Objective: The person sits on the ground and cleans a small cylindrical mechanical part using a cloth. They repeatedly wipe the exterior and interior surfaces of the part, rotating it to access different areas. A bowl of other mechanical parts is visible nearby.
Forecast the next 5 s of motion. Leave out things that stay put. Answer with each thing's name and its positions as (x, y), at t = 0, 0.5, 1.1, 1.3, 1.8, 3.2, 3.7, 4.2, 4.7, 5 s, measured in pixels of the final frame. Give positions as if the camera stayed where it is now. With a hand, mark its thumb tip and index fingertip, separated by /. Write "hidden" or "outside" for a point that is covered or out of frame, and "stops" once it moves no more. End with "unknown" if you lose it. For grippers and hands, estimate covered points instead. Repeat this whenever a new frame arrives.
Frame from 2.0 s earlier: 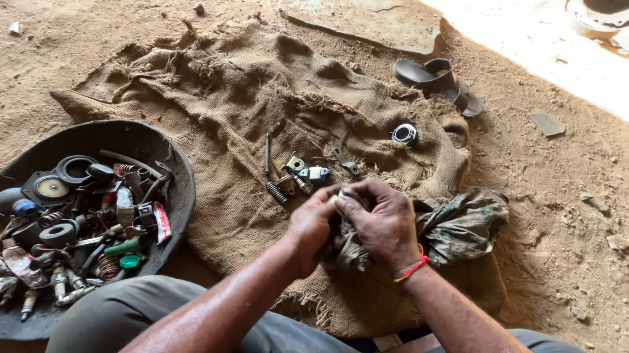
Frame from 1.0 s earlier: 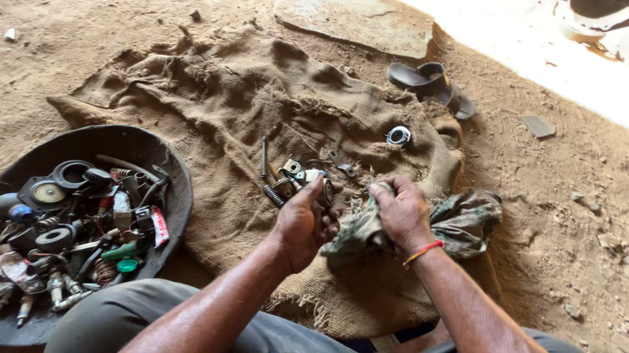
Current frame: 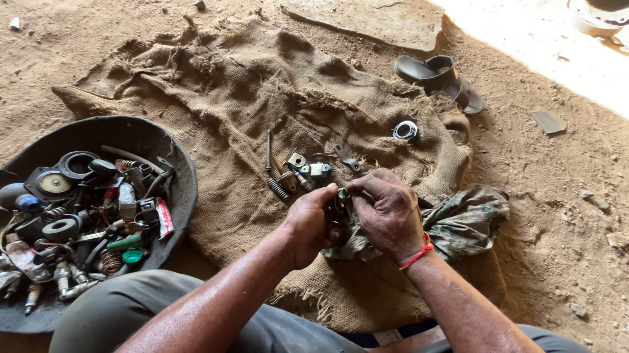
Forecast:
camouflage cloth rag: (437, 226) (438, 225) (439, 227) (438, 228) (400, 219) (444, 227) (438, 225) (420, 223) (427, 221) (439, 222)
left hand: (331, 185)/(344, 203) (330, 176)/(339, 200) (337, 181)/(347, 197) (336, 183)/(352, 191) (329, 174)/(351, 181) (330, 178)/(336, 204) (323, 171)/(352, 199) (330, 185)/(354, 192) (343, 197)/(345, 196) (347, 198)/(347, 199)
right hand: (357, 194)/(349, 187) (344, 203)/(338, 197) (360, 192)/(355, 186) (355, 201)/(351, 197) (388, 172)/(385, 166) (347, 202)/(347, 199) (378, 186)/(379, 188) (386, 185)/(380, 179) (379, 187)/(374, 182) (362, 189)/(354, 186)

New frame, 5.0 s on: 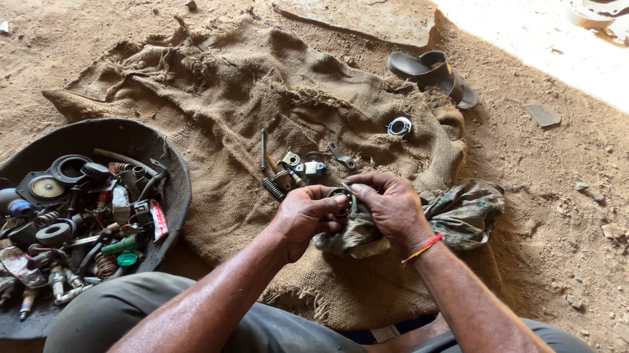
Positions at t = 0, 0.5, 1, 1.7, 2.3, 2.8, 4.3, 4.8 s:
small metal ball bearing: (340, 200) (338, 202) (340, 202) (312, 188) (316, 182) (325, 188) (329, 197) (314, 188)
camouflage cloth rag: (432, 218) (429, 220) (429, 221) (425, 184) stops
flat metal link with holes: (340, 155) (340, 155) (340, 155) (336, 151) (341, 126) hidden (335, 163) (322, 172)
left hand: (341, 197)/(341, 197) (344, 198)/(347, 199) (341, 201)/(343, 199) (317, 186)/(316, 182) (316, 181)/(310, 170) (325, 188)/(310, 171) (329, 198)/(315, 174) (315, 190)/(294, 168)
right hand: (356, 187)/(348, 184) (351, 188)/(352, 188) (354, 188)/(354, 197) (342, 166)/(349, 155) (376, 149)/(369, 156) (364, 175)/(369, 184) (340, 181)/(333, 190) (344, 174)/(352, 181)

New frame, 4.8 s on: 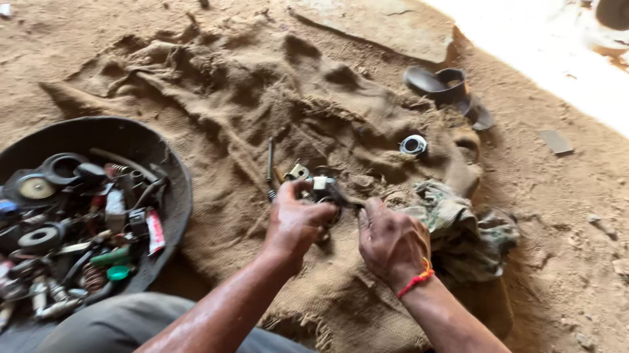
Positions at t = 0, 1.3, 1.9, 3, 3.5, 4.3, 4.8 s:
small metal ball bearing: (329, 210) (342, 218) (338, 214) (350, 212) (346, 214) (331, 208) hidden
camouflage cloth rag: (460, 228) (460, 228) (460, 228) (460, 228) (460, 228) (460, 225) (453, 241)
flat metal link with holes: (344, 198) hidden (360, 177) hidden hidden (352, 230) hidden
left hand: (331, 213)/(308, 186) (347, 223)/(332, 188) (337, 217)/(320, 184) (346, 206)/(340, 187) (350, 209)/(333, 181) (335, 203)/(337, 193) (346, 230)/(345, 167)
right hand: (365, 199)/(372, 206) (376, 192)/(377, 197) (376, 197)/(369, 208) (333, 242)/(335, 195) (332, 234)/(343, 195) (403, 229)/(403, 213) (354, 220)/(349, 202)

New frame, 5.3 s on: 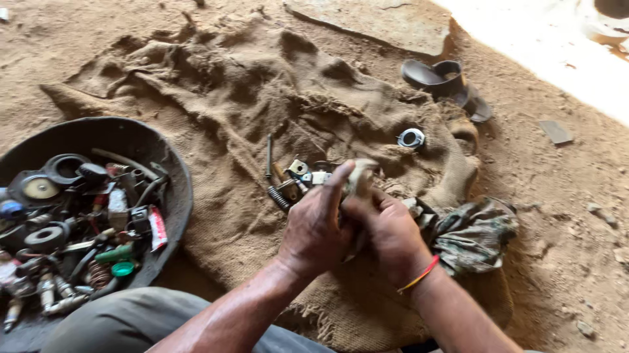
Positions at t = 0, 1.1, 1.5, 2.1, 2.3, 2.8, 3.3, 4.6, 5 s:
small metal ball bearing: hidden hidden hidden (335, 204) (338, 206) (354, 210) hidden (339, 191) (331, 202)
camouflage cloth rag: (452, 230) (446, 233) (449, 235) (430, 224) (430, 221) (435, 222) (443, 230) (416, 209) (430, 206)
left hand: (356, 209)/(347, 161) (342, 203)/(349, 169) (339, 214)/(353, 173) (339, 205)/(341, 192) (329, 192)/(337, 195) (345, 200)/(359, 190) (318, 177)/(334, 189) (324, 175)/(341, 173) (324, 178)/(328, 194)
right hand: (353, 197)/(346, 197) (343, 205)/(335, 198) (342, 207)/(344, 190) (387, 186)/(383, 182) (401, 168)/(387, 172) (393, 176)/(392, 166) (340, 208)/(337, 179) (446, 164)/(427, 157) (469, 157)/(468, 147)

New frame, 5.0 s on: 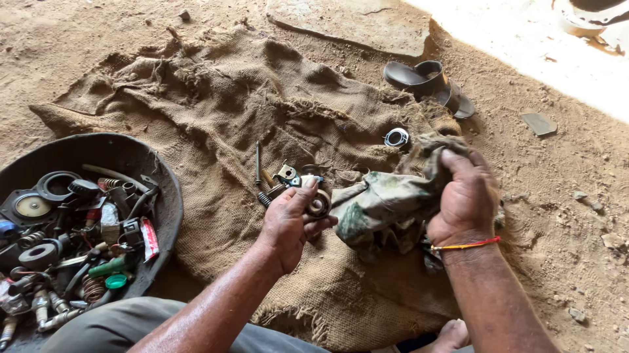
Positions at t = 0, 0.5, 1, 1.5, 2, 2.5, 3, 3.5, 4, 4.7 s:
small metal ball bearing: (317, 204) (322, 201) (335, 210) (333, 203) (331, 196) (316, 210) (313, 202) (320, 201) (322, 205) (321, 199)
camouflage cloth rag: (408, 201) (429, 221) (428, 220) (434, 220) (399, 208) (379, 230) stops
left hand: (309, 181)/(314, 196) (308, 189)/(327, 188) (324, 192)/(341, 206) (313, 188)/(334, 200) (305, 184)/(333, 192) (302, 192)/(326, 205) (292, 187)/(321, 194) (303, 185)/(332, 185) (304, 188)/(333, 186) (302, 185)/(327, 182)
right hand: (445, 153)/(443, 143) (346, 194)/(349, 192) (337, 192)/(340, 196) (329, 206)/(333, 205) (404, 164)/(403, 162) (441, 203)/(428, 190) (389, 174)/(388, 172) (363, 182)/(357, 178) (349, 195)/(344, 191) (350, 192)/(339, 182)

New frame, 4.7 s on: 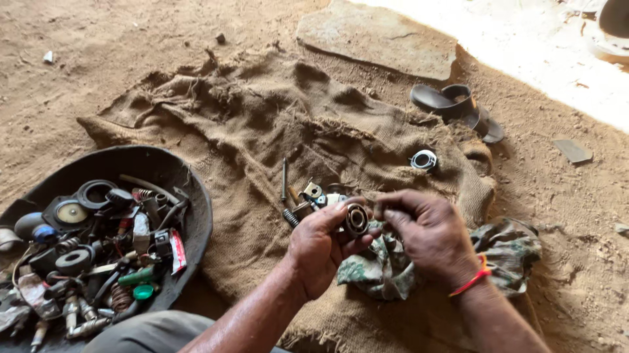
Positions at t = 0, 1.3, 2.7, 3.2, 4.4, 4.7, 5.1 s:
small metal ball bearing: (356, 219) (359, 220) (367, 221) (369, 226) (349, 232) (351, 236) (349, 237)
left hand: (337, 204)/(362, 201) (344, 203)/(367, 207) (354, 211)/(366, 208) (353, 212)/(366, 210) (357, 222)/(362, 217) (361, 234)/(365, 226) (364, 234)/(370, 233)
right hand: (386, 213)/(374, 203) (375, 223)/(370, 220) (386, 217)/(375, 202) (379, 222)/(374, 214) (368, 229)/(373, 213) (355, 188)/(356, 187) (293, 175)/(273, 173)

